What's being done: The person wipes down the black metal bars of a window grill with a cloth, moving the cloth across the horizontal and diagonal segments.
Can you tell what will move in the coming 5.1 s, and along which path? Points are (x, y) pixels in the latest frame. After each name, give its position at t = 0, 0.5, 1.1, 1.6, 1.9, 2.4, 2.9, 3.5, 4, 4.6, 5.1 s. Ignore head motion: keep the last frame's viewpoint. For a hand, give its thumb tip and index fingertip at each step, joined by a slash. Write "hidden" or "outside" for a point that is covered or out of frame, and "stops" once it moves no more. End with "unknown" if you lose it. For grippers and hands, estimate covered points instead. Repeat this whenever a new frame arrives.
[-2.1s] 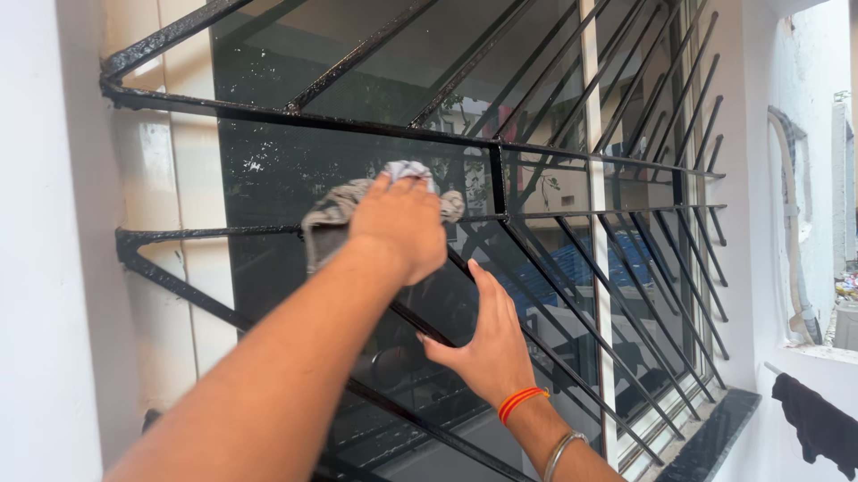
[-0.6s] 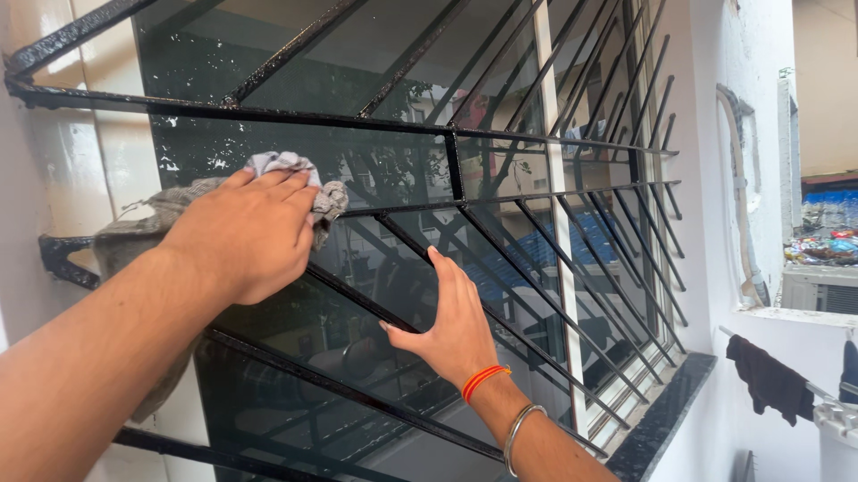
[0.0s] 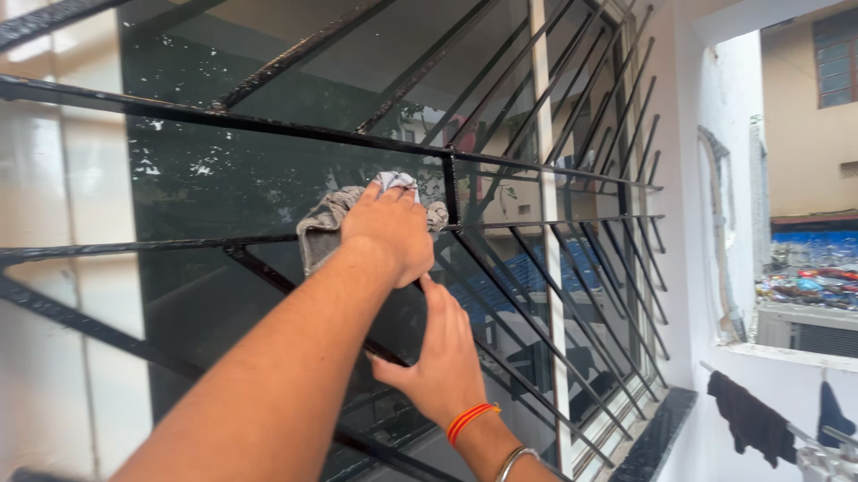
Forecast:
grey cleaning cloth: (362, 212) (371, 216) (230, 220) (237, 211) (326, 210) (389, 207) (299, 218) (198, 215) (348, 207) (367, 215) (194, 222)
left hand: (421, 232)/(411, 205) (425, 242)/(418, 218) (297, 242)/(302, 208) (321, 238)/(320, 196) (388, 232)/(388, 200) (437, 231)/(431, 210) (363, 238)/(361, 207) (292, 243)/(291, 203) (411, 237)/(406, 201) (423, 247)/(417, 215) (269, 247)/(279, 205)

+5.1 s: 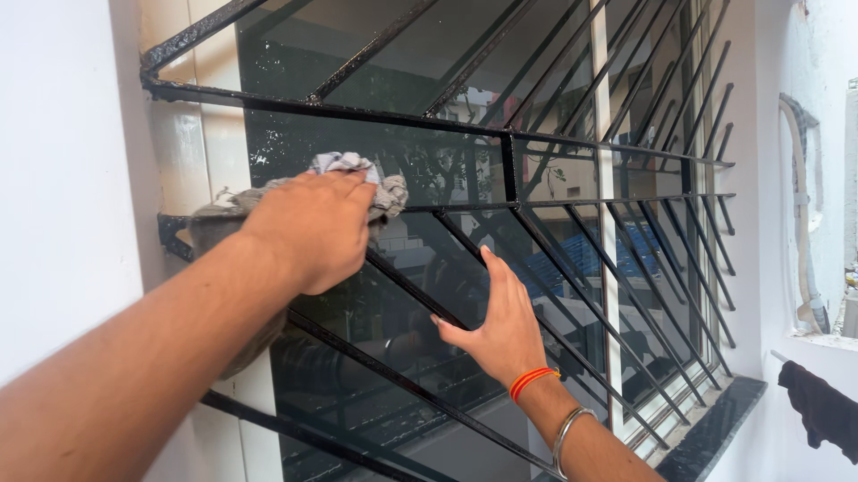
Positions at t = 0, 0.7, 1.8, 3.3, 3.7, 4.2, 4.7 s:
grey cleaning cloth: (295, 197) (390, 187) (340, 197) (445, 195) (349, 195) (313, 192) (414, 189)
left hand: (356, 218)/(361, 182) (448, 213)/(445, 175) (388, 226)/(387, 201) (491, 220)/(486, 192) (401, 222)/(401, 188) (381, 215)/(383, 181) (471, 215)/(466, 183)

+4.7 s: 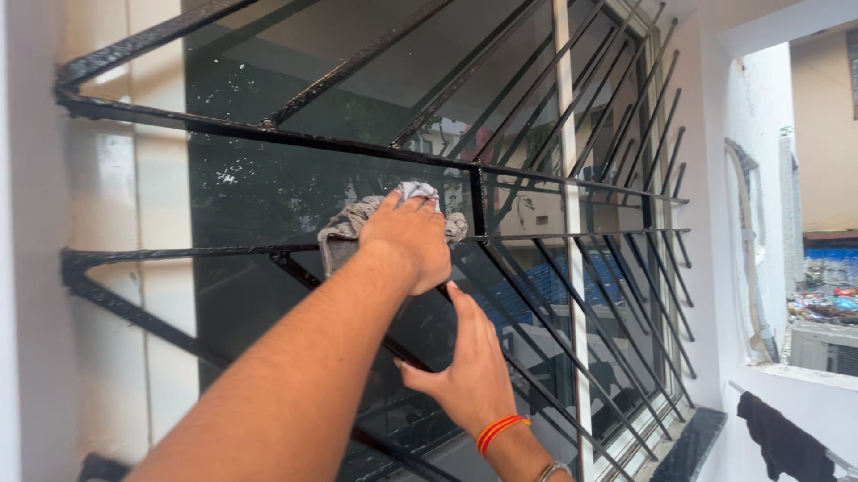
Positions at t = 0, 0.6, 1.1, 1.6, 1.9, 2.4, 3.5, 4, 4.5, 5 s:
grey cleaning cloth: (381, 218) (409, 225) (301, 225) (219, 230) (302, 223) (412, 220) (216, 233) (271, 220) (401, 214) (389, 222)
left hand: (440, 246)/(435, 213) (457, 251)/(452, 219) (358, 253)/(359, 217) (306, 254)/(308, 212) (372, 247)/(372, 206) (461, 244)/(457, 206) (294, 251)/(303, 215) (351, 240)/(348, 203) (455, 237)/(449, 205) (436, 254)/(436, 216)

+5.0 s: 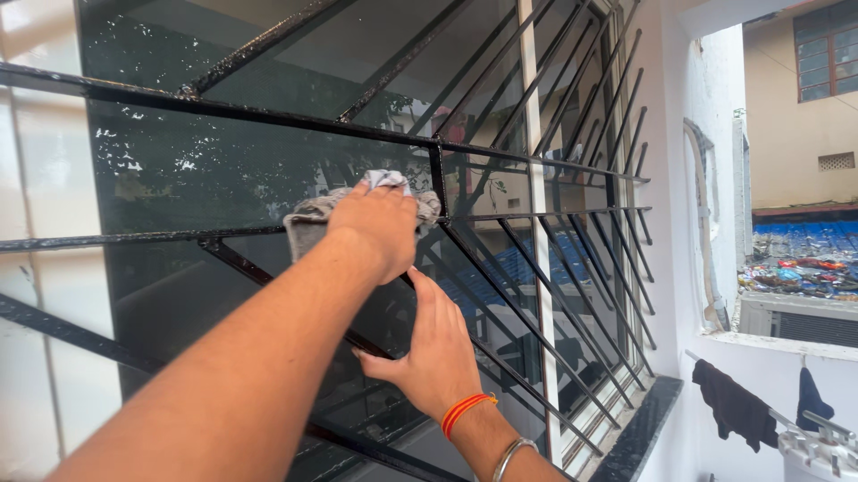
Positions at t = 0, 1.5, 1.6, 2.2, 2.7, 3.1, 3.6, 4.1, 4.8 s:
grey cleaning cloth: (351, 206) (343, 199) (367, 198) (326, 208) (173, 216) (191, 212) (318, 205) (374, 203) (238, 211)
left hand: (403, 239)/(403, 198) (407, 224)/(401, 186) (422, 227)/(417, 185) (384, 234)/(383, 193) (255, 244)/(264, 193) (280, 232)/(283, 184) (376, 232)/(381, 187) (424, 230)/(421, 187) (311, 236)/(312, 191)

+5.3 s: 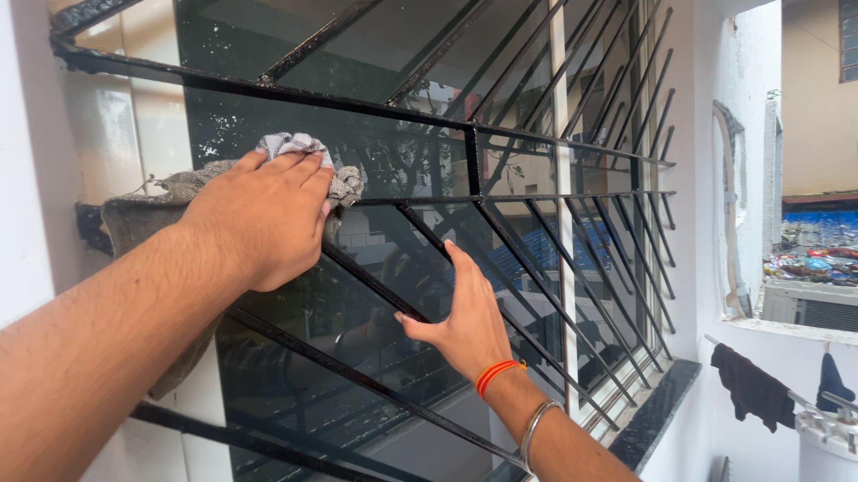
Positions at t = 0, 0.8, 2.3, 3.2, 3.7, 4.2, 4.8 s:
grey cleaning cloth: (235, 190) (404, 180) (219, 192) (396, 183) (409, 188) (294, 189) (244, 184)
left hand: (320, 207)/(322, 164) (454, 208)/(451, 166) (306, 210)/(306, 165) (446, 210)/(443, 169) (456, 211)/(450, 172) (344, 212)/(351, 167) (326, 204)/(322, 160)

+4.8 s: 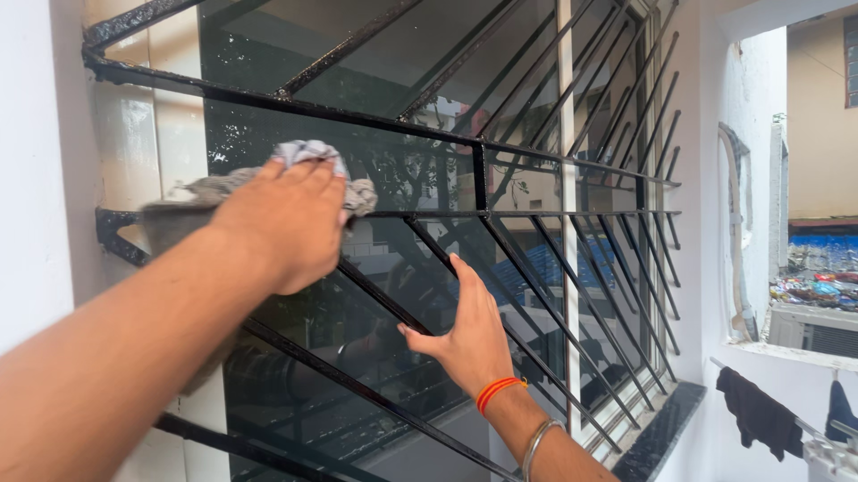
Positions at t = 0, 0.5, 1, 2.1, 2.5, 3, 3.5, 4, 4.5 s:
grey cleaning cloth: (257, 191) (389, 194) (426, 197) (239, 204) (286, 194) (398, 193) (424, 197) (303, 192) (238, 197)
left hand: (337, 213)/(334, 170) (440, 222)/(437, 181) (469, 218)/(466, 181) (304, 218)/(305, 178) (357, 216)/(355, 176) (444, 217)/(441, 179) (465, 217)/(455, 182) (354, 214)/(354, 173) (324, 214)/(319, 171)

